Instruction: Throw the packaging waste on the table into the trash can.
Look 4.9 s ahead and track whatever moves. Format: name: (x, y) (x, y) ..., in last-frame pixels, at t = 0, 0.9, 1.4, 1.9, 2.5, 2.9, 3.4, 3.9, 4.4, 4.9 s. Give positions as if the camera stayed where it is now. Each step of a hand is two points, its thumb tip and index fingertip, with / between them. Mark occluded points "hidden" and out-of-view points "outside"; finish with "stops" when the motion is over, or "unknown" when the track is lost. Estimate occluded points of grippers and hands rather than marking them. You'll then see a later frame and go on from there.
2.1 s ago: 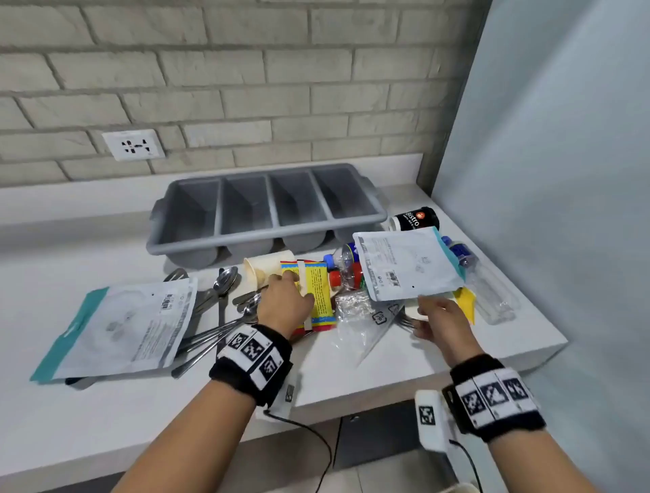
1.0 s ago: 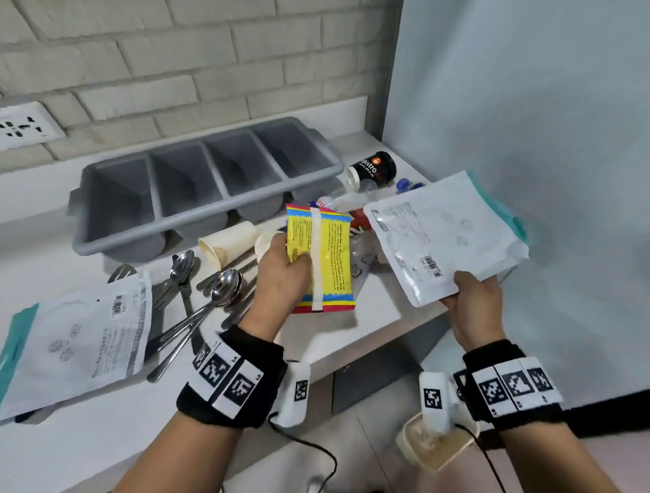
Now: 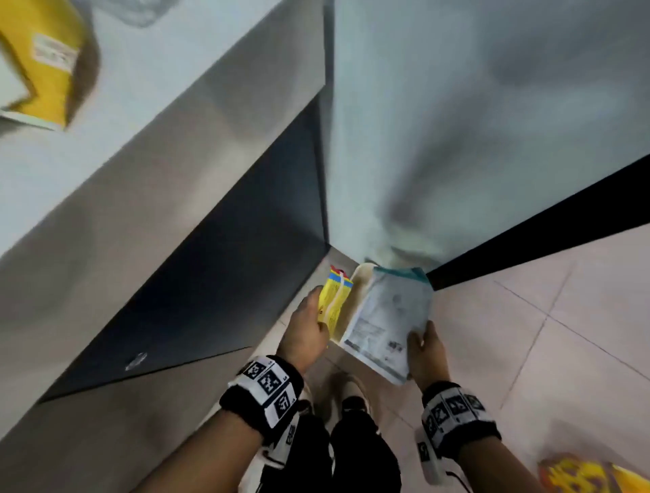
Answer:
yellow snack wrapper: (334, 299) (358, 306) (358, 306) (358, 306) (358, 306) (358, 306) (358, 306) (358, 306) (358, 306) hidden
white and teal packaging bag: (387, 320) (370, 316) (370, 316) (370, 316) (370, 316) (370, 316) hidden hidden hidden hidden
flattened white paper cup: (8, 79) (8, 79) (8, 79) (8, 79) outside outside (333, 327) (343, 321) hidden hidden
clear bottle with dark blue label: outside outside outside outside outside outside (424, 304) (368, 320) (358, 311) (358, 311)
left hand: (320, 322)/(325, 285) (354, 311)/(355, 300) (314, 260)/(306, 238) outside outside unknown
right hand: (407, 330)/(412, 323) (391, 327)/(391, 319) (363, 252)/(351, 245) outside outside (262, 100)/outside (438, 372)/(455, 341) (366, 346)/(383, 331) (371, 346)/(377, 338) (376, 338)/(368, 325)

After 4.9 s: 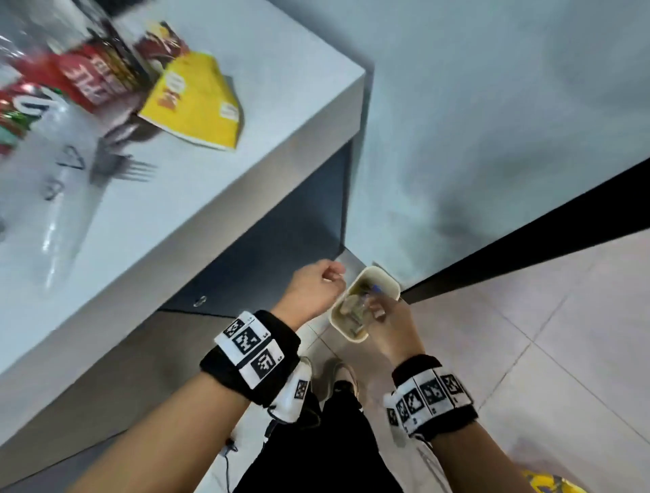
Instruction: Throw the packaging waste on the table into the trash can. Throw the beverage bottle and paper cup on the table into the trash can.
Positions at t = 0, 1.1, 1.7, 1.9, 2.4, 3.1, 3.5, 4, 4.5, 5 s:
clear plastic bag: (51, 193) (44, 162) (60, 107) (287, 216) (352, 277) (363, 285) hidden hidden hidden hidden
flattened yellow paper cup: (195, 102) (190, 101) (271, 129) (387, 196) (373, 307) (364, 309) stops
red tea bottle: (66, 89) (66, 89) (66, 89) (66, 89) (66, 89) (66, 89) (66, 89) (66, 89) (71, 84) (31, 26)
small red and brown wrapper: (160, 44) (160, 44) (160, 44) (160, 44) (160, 44) (160, 44) (160, 44) (160, 44) (161, 49) (198, 38)
left hand: (339, 280)/(345, 271) (21, 223)/(20, 148) outside (227, 259)/(260, 207) (337, 292)/(350, 281) (351, 294)/(356, 291) (340, 267)/(347, 259) (9, 72)/(19, 53) (22, 124)/outside outside
right hand: (367, 312)/(363, 302) (185, 119)/(199, 23) (271, 143)/(294, 97) (375, 216)/(400, 194) (374, 309)/(383, 300) (379, 305)/(376, 300) (361, 286)/(356, 270) (233, 132)/(212, 116) (163, 70)/(158, 54) (218, 47)/(224, 46)

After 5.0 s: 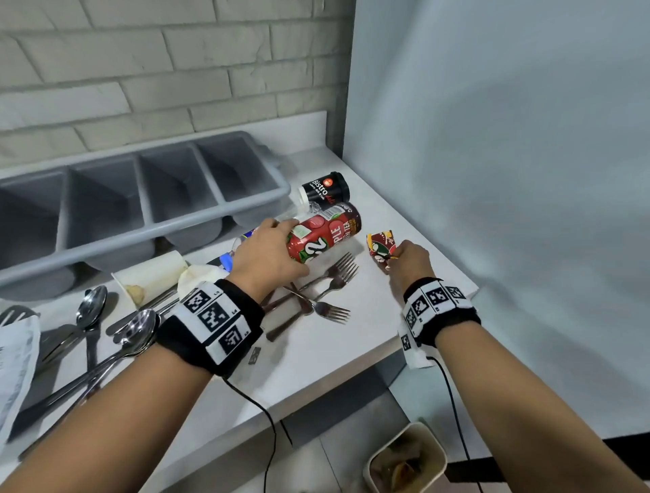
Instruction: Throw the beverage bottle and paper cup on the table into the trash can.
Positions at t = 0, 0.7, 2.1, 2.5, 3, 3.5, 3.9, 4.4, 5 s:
red tea bottle: (317, 235) (448, 427) (403, 454) stops
small red and brown wrapper: (382, 248) (498, 446) (411, 475) stops
clear bottle with blue and white label: (242, 246) (242, 246) (242, 246) (242, 246) (242, 246) (286, 234) (289, 236) (296, 226) (437, 314)
black paper coffee cup: (323, 192) (323, 192) (323, 192) (323, 192) (323, 192) (323, 192) (320, 192) (343, 186) (512, 346)
left hand: (308, 270)/(300, 221) (447, 470)/(428, 424) (417, 464)/(416, 451) (458, 421)/(450, 400) (373, 284)/(370, 267) (280, 254)/(272, 220) (269, 260)/(266, 222) (291, 245)/(278, 203) (452, 377)/(432, 321)
right hand: (398, 260)/(397, 256) (521, 478)/(515, 469) (434, 484)/(428, 480) (464, 446)/(455, 437) (421, 331)/(410, 322) (344, 203)/(339, 195) (343, 200)/(323, 177) (342, 205)/(356, 179) (508, 374)/(529, 344)

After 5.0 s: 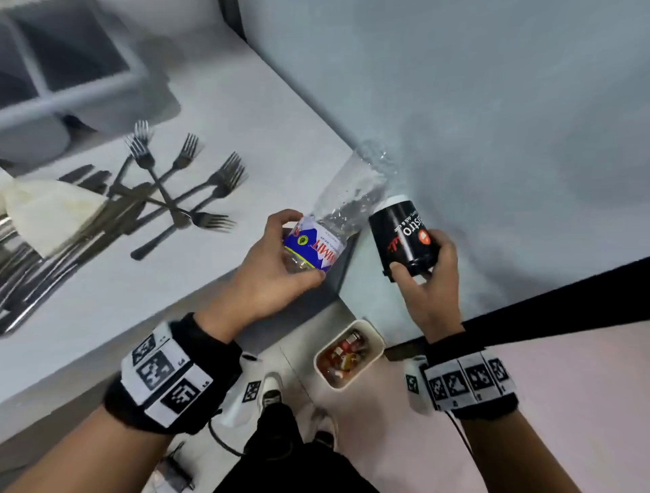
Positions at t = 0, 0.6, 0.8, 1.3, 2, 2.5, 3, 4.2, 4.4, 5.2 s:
clear bottle with blue and white label: (333, 215) (340, 348) (337, 352) (346, 349) (337, 354) stops
black paper coffee cup: (403, 239) (383, 369) (368, 362) (359, 357) stops
stained white paper cup: outside outside outside outside outside outside outside (17, 162) (140, 200) (339, 348)
flattened white paper cup: (51, 212) (51, 212) (51, 212) (51, 212) (51, 212) (51, 212) (51, 212) (126, 183) (248, 218) (383, 349)
left hand: (323, 276)/(307, 220) (332, 374)/(326, 339) (331, 371)/(326, 342) (347, 369)/(344, 344) (344, 329)/(346, 319) (181, 258)/(185, 239) outside (6, 198)/outside (136, 237)/(94, 197) (344, 364)/(324, 345)
right hand: (392, 267)/(421, 235) (372, 375)/(394, 367) (356, 368)/(377, 363) (351, 369)/(365, 360) (369, 338)/(365, 327) (271, 263)/(263, 247) (55, 212)/(57, 192) (135, 176)/(141, 157) (260, 218)/(267, 197) (393, 363)/(395, 347)

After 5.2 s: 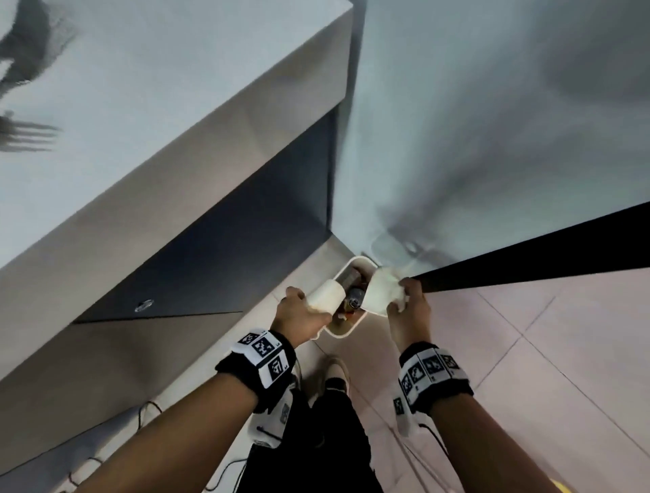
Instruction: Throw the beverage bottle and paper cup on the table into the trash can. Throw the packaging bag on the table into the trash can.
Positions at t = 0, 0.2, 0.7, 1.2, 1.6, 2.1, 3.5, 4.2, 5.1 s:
stained white paper cup: (326, 298) (333, 302) (345, 310) (345, 315) stops
flattened white paper cup: (383, 291) (376, 277) (360, 275) (368, 274) stops
left hand: (333, 319)/(306, 297) (337, 318)/(318, 302) (348, 322)/(340, 302) (336, 310)/(333, 297) (294, 321)/(295, 306) unknown
right hand: (398, 307)/(399, 286) (385, 293)/(383, 274) (364, 291)/(360, 280) (367, 303)/(359, 291) (333, 303)/(320, 292) outside unknown

